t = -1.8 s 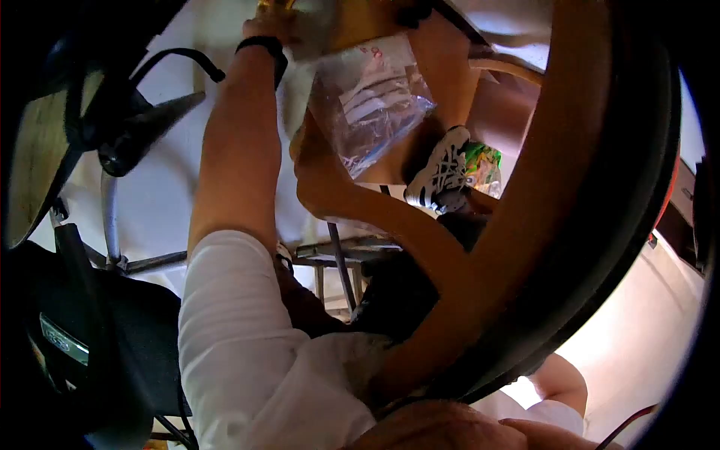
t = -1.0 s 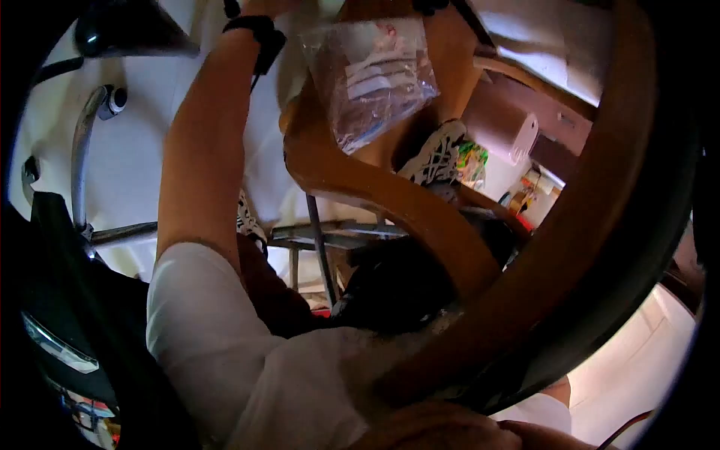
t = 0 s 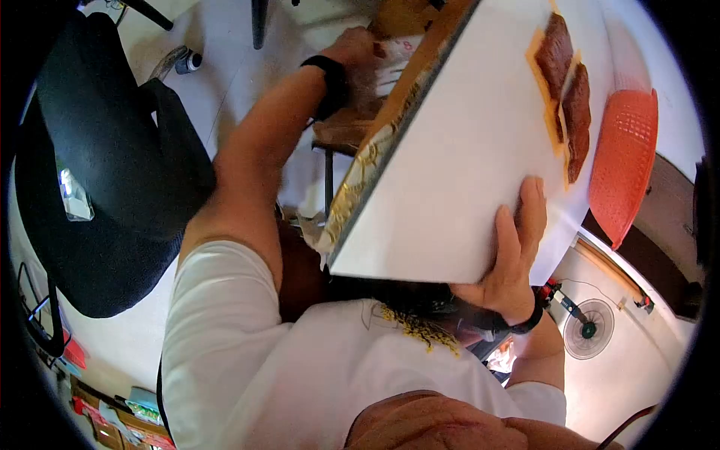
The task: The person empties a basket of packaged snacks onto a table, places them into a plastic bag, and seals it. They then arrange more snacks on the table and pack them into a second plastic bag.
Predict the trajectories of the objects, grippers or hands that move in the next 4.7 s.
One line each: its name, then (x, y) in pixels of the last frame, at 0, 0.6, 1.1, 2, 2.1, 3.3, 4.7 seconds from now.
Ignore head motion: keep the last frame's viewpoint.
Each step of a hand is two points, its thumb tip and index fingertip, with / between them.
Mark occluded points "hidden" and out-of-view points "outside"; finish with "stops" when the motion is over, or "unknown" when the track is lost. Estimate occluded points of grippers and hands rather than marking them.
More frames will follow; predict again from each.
brown snack packet with orange edges: hidden (389, 20) (306, 75) (171, 235) (165, 259) (599, 126) (576, 96)
black plastic bag: hidden hidden (423, 337) (415, 261) (412, 262) (461, 331) (434, 313)
left hand: (376, 59)/(371, 49) (394, 37)/(391, 31) (274, 89)/(275, 89) (181, 263)/(184, 254) (182, 286)/(184, 274) (624, 180)/(586, 148) (398, 317)/(397, 303)
right hand: (446, 273)/(494, 206) (447, 270)/(488, 202) (457, 275)/(520, 236) (401, 272)/(409, 247) (402, 272)/(411, 246) (459, 326)/(468, 318) (435, 315)/(458, 299)

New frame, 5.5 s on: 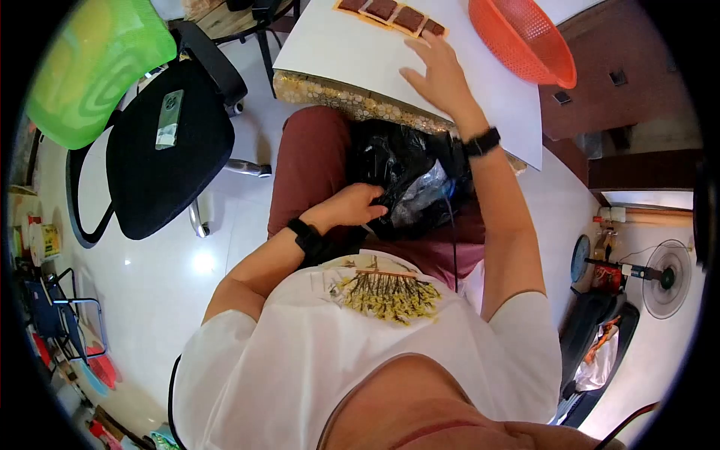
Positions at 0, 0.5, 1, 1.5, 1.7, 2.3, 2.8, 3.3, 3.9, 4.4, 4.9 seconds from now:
clear zip plastic bag: (421, 193) (421, 193) (421, 193) (421, 193) (421, 193) (421, 193) (421, 193) (427, 181) (498, 196) (498, 184) (474, 169)
brown snack packet with orange edges: (433, 29) (435, 31) (436, 34) (427, 2) outside outside stops
black plastic bag: (403, 178) (408, 171) (411, 171) (407, 171) (404, 168) (410, 167) (407, 175) (414, 183) (424, 188) (440, 222) (440, 222)
left hand: (385, 211)/(379, 202) (390, 216)/(384, 211) (392, 217)/(384, 210) (391, 218)/(385, 211) (391, 217)/(385, 211) (392, 219)/(387, 212) (390, 214)/(385, 212) (377, 173)/(384, 172) (394, 211)/(415, 190) (467, 182)/(467, 175) (450, 122)/(455, 133)
right hand: (406, 68)/(411, 42) (407, 34)/(408, 14) (428, 45)/(435, 26) (416, 14)/outside outside (386, 9)/outside (457, 147)/(457, 135) (435, 183)/(445, 168) (535, 209)/(543, 205) (543, 196)/(549, 191) (511, 181)/(490, 168)

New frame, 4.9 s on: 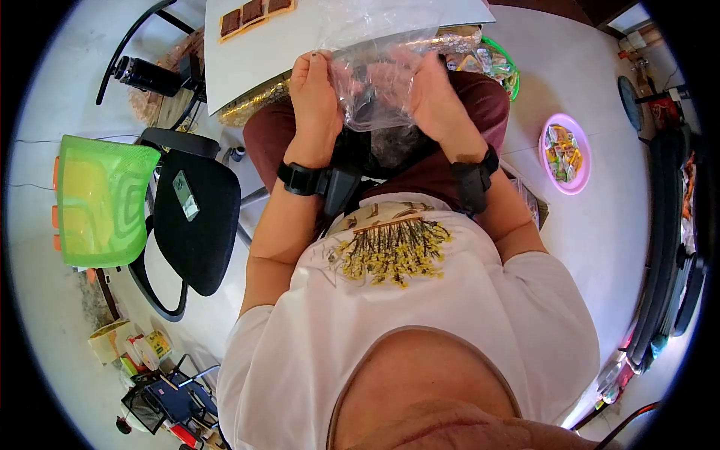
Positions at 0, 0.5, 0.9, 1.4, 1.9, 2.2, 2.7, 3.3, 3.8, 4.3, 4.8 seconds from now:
clear zip plastic bag: (377, 67) (373, 53) (381, 55) (383, 98) (372, 101) (359, 101) (338, 73) (339, 93) (334, 87) (335, 66) (338, 48)
left hand: (316, 53)/(329, 56) (329, 60)/(338, 54) (332, 77)/(335, 87) (322, 50)/(337, 51) (290, 49)/(287, 42) (316, 44)/(322, 43) (252, 38)/(266, 39) (323, 61)/(307, 39) (298, 49)/(300, 53) (292, 55)/(294, 58) (277, 71)/(273, 67)
right hand: (420, 49)/(395, 54) (416, 50)/(407, 56) (430, 48)/(422, 52) (428, 67)/(413, 68) (424, 77)/(411, 72) (403, 88)/(391, 72) (411, 63)/(398, 60) (365, 77)/(370, 73) (379, 81)/(376, 71) (372, 65)/(373, 54) (389, 35)/(393, 30)

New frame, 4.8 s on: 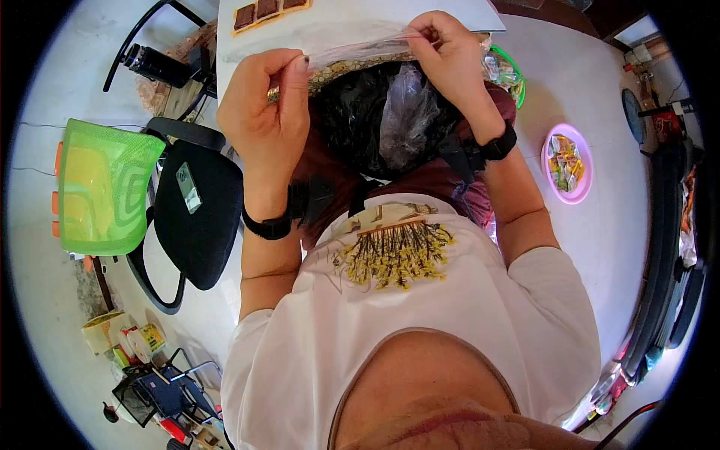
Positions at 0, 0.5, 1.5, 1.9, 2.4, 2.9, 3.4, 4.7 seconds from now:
clear zip plastic bag: (358, 45) (359, 17) (343, 2) (348, 2) (350, 4) outside outside outside
brown snack packet with orange edges: (295, 3) (295, 3) outside outside (345, 36) (367, 12) (370, 13) outside
left hand: (300, 62)/(296, 58) (322, 54)/(321, 43) (304, 3)/outside (297, 2)/outside (344, 48)/(329, 36) (363, 32)/(353, 12) (360, 34)/(353, 11) outside
right hand: (406, 36)/(410, 32) (412, 42)/(419, 41) (382, 27)/(381, 24) (384, 26)/(384, 25) (376, 22)/(376, 21) (368, 25)/(365, 22) (369, 31)/(363, 25) (384, 21)/(382, 16)

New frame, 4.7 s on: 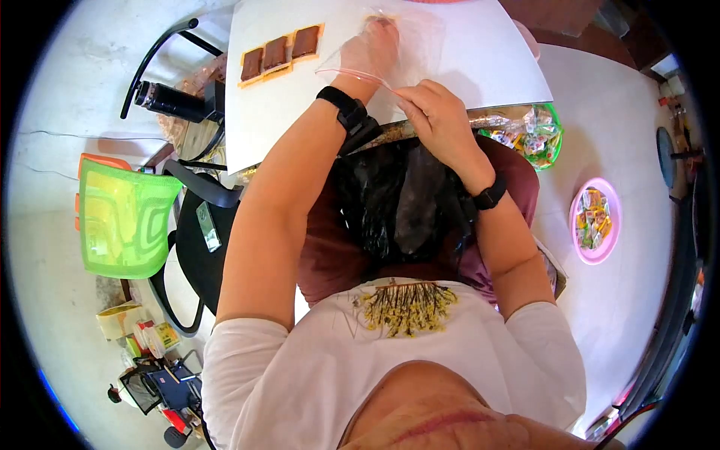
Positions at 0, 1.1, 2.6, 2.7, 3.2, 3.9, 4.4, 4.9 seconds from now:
clear zip plastic bag: (388, 51) (370, 64) (391, 64) (389, 66) (397, 62) (368, 69) stops
brown snack packet with orange edges: (306, 42) (310, 36) (393, 86) (401, 76) (410, 49) (405, 39) stops
brown snack packet with orange edges: (276, 53) (276, 53) (276, 53) (276, 53) (276, 53) (276, 53) (281, 51) (292, 125)
left hand: (386, 40)/(383, 34) (319, 46)/(298, 46) (381, 103)/(372, 87) (393, 87)/(381, 70) (407, 67)/(402, 54) (299, 77)/(295, 78) (285, 62)/(271, 61) (282, 151)/(279, 130)
right hand: (402, 104)/(400, 95) (403, 111)/(402, 106) (394, 112)/(398, 107) (398, 111)/(402, 107) (404, 112)/(408, 109) (401, 110)/(403, 108) stops

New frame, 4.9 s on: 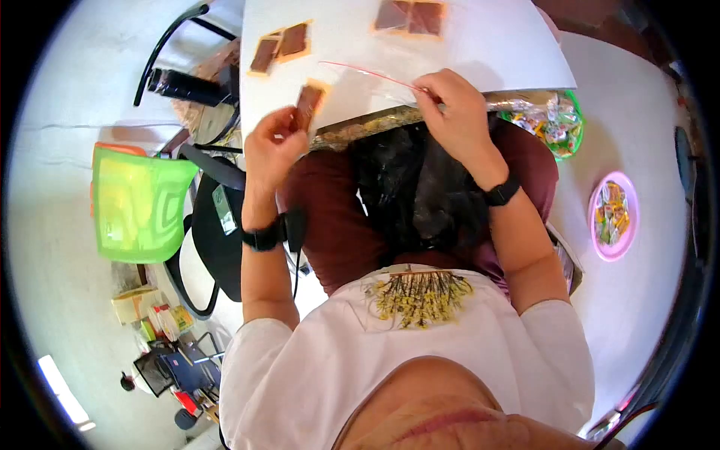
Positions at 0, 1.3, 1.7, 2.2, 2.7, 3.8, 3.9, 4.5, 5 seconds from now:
clear zip plastic bag: (391, 45) (430, 45) (417, 41) (407, 47) (411, 46) (425, 45) stops
brown snack packet with orange edges: (309, 105) (455, 25) (450, 22) stops
brown snack packet with orange edges: (295, 40) (295, 40) (295, 40) (296, 35) (315, 34) (404, 99) (411, 84) (424, 79) (416, 13)
left hand: (299, 131)/(295, 110) (459, 51)/(449, 21) (432, 81)/(424, 73) (311, 46)/(296, 50) (319, 45)/(305, 41) (380, 92)/(391, 94) (386, 79)/(397, 81) (395, 83)/(404, 84) (403, 34)/(405, 24)
right hand: (421, 93)/(421, 89) (431, 91)/(434, 88) (434, 87)/(436, 82) (423, 91)/(425, 87) (419, 96)/(421, 94) (427, 91)/(427, 85) (430, 89)/(433, 85) (428, 95)/(429, 86) (426, 95)/(426, 89)

